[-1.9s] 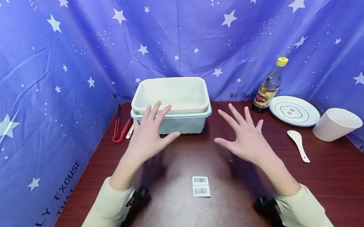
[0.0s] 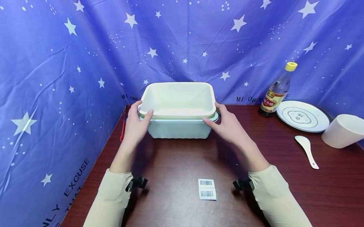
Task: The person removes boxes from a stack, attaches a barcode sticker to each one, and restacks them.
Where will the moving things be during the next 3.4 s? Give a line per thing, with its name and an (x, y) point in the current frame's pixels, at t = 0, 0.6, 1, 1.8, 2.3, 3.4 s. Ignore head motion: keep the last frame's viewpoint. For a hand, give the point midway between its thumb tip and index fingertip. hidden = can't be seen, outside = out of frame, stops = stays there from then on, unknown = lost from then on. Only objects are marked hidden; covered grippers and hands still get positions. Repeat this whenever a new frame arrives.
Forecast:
white plastic box: (177, 102) (176, 104) (176, 104) (175, 101) (175, 94) (187, 86)
left hand: (148, 106) (145, 106) (150, 112) (149, 107) (147, 100) (143, 94)
right hand: (213, 110) (215, 110) (208, 109) (210, 104) (215, 98) (240, 91)

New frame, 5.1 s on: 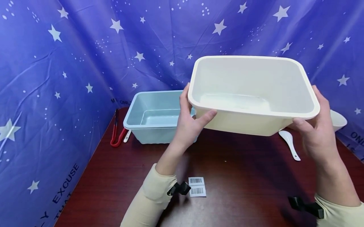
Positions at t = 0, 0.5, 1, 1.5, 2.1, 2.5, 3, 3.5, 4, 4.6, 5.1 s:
white plastic box: (251, 95) (260, 100) (259, 111) (252, 118) (245, 118) stops
left hand: (205, 96) (216, 100) (221, 110) (220, 113) (214, 112) (215, 114) (215, 116) (215, 117) (212, 119) (197, 126) (189, 140)
right hand: (295, 101) (305, 105) (297, 116) (291, 124) (284, 125) (286, 127) (284, 128) (298, 113) (304, 102) (247, 115) (213, 137)

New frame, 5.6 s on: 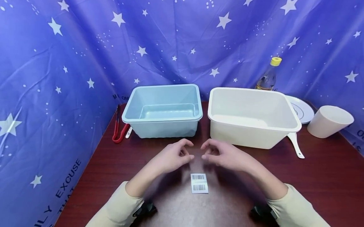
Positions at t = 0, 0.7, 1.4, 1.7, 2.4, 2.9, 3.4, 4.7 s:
barcode sticker: (198, 177) (198, 177) (198, 169) (198, 160) (197, 144) (198, 147) (199, 150) (205, 144)
barcode sticker: (200, 187) (200, 187) (199, 179) (200, 169) (198, 152) (198, 153) (201, 157) (202, 157)
pale blue sticker backing paper: (199, 182) (199, 182) (198, 174) (199, 164) (198, 148) (198, 150) (200, 154) (202, 150)
left hand: (196, 153) (193, 168) (195, 166) (195, 161) (197, 149) stops
right hand: (205, 156) (208, 170) (206, 170) (206, 163) (206, 149) (203, 150) (201, 151) (212, 145)

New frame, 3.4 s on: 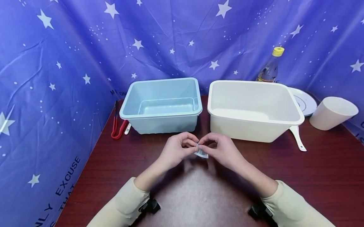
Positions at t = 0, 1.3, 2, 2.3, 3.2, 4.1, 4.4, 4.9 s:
barcode sticker: (198, 146) (205, 140) (208, 142) (205, 147) (208, 151) (204, 138) (214, 137) (233, 134)
barcode sticker: (201, 154) (202, 153) (197, 166) (199, 168) stops
pale blue sticker backing paper: (200, 151) (202, 146) (199, 158) (206, 164) stops
left hand: (202, 147) (199, 146) (197, 154) (198, 147) (203, 149) (200, 141) (210, 140) (230, 137)
right hand: (201, 147) (212, 140) (216, 138) (213, 142) (208, 151) (214, 140) (222, 139) (242, 138)

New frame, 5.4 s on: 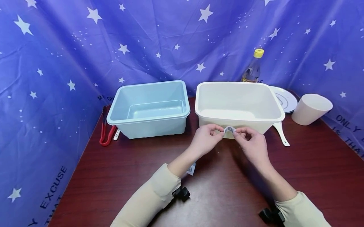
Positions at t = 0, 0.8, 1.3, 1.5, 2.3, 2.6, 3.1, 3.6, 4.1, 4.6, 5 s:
barcode sticker: (191, 170) (191, 170) (191, 170) (191, 170) (191, 170) (191, 170) (191, 170) (191, 170) (191, 170) (186, 167) (187, 155)
pale blue sticker backing paper: (193, 165) (193, 165) (193, 165) (193, 165) (193, 165) (193, 165) (193, 165) (193, 165) (193, 165) (183, 158) (185, 147)
left hand: (227, 133) (230, 132) (229, 131) (229, 131) (226, 131) (225, 130) (204, 135) (184, 144) (183, 156) (186, 157) (188, 149)
right hand: (237, 133) (238, 132) (241, 130) (244, 128) (237, 131) (235, 132) (221, 141) (202, 149) (198, 151) (198, 151) (194, 156)

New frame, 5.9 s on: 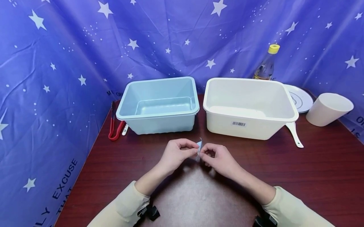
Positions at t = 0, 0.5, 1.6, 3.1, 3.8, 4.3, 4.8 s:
barcode sticker: (199, 154) (197, 151) (200, 143) (197, 144) (182, 128) (177, 124) (177, 123)
pale blue sticker backing paper: (199, 147) (195, 142) (191, 155) stops
left hand: (201, 150) (193, 143) (191, 143) (193, 143) (183, 133) (179, 131) (177, 129)
right hand: (202, 156) (204, 156) (210, 150) (205, 144) (189, 134) (184, 129) (184, 128)

